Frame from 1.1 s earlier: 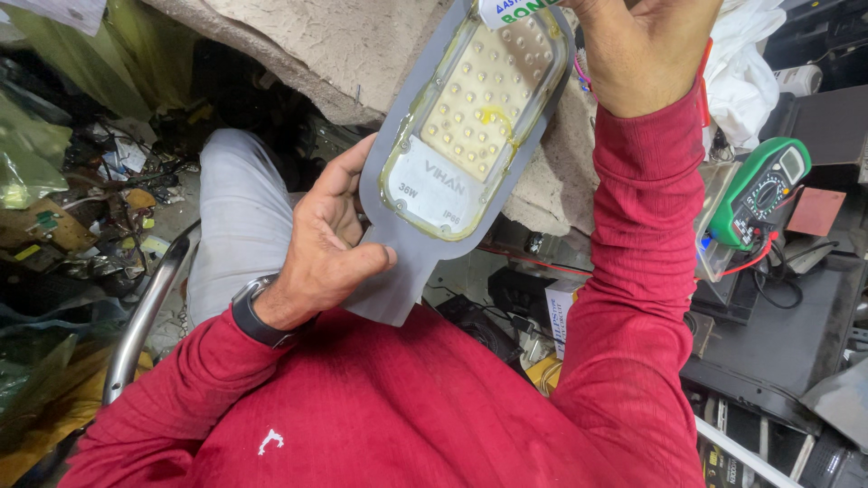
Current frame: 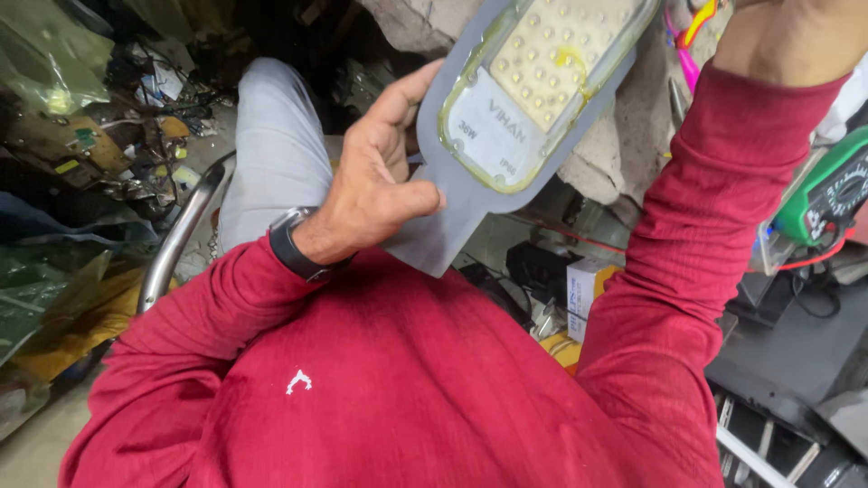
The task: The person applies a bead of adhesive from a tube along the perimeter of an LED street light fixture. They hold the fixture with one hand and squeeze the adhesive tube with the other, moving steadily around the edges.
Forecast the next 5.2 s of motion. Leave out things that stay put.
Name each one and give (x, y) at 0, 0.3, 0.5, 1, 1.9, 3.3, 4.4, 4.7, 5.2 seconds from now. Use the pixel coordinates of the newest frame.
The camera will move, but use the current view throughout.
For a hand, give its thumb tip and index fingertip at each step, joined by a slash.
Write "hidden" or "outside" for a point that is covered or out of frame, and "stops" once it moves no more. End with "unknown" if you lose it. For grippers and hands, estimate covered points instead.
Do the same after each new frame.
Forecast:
white Astral adhesive tube: hidden (723, 67) (722, 138) (696, 179) (671, 206) (677, 194) (646, 149) (645, 148) (638, 156)
left hand: (439, 190)/(448, 67) (445, 180)/(451, 64) (451, 179)/(455, 61) (459, 177)/(461, 53) (461, 179)/(460, 71) stops

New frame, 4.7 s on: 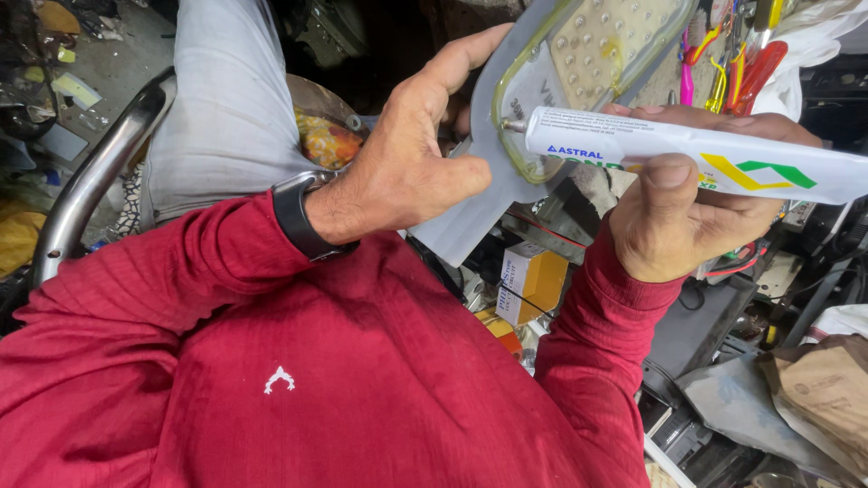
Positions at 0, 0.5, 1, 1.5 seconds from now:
white Astral adhesive tube: (698, 157) (696, 165) (696, 174) (743, 85)
right hand: (670, 159)/(726, 126) (658, 163)/(732, 124) (653, 167)/(729, 137) (746, 90)/(787, 59)

